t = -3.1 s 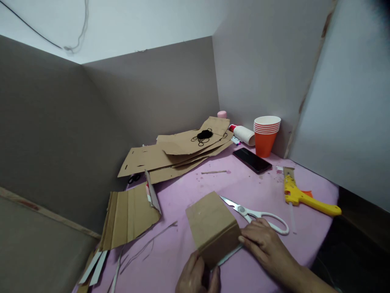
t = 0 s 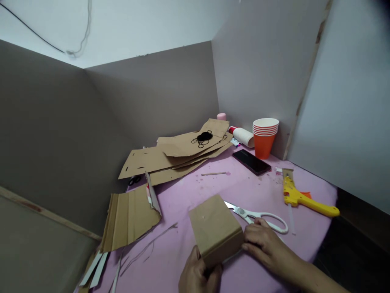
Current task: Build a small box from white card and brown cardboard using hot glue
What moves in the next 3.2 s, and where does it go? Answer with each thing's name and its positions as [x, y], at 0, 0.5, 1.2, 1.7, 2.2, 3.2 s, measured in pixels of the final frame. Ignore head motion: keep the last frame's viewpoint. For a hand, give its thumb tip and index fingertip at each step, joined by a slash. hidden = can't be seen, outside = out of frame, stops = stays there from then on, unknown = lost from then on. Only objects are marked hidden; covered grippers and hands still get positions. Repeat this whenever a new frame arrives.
left hand: [213, 265]/[222, 256] [211, 268]/[214, 247] [215, 264]/[219, 270] unknown
right hand: [240, 244]/[248, 255] [241, 246]/[249, 256] [244, 248]/[249, 258] [242, 246]/[247, 256] [240, 248]/[246, 256] [246, 225]/[236, 216]

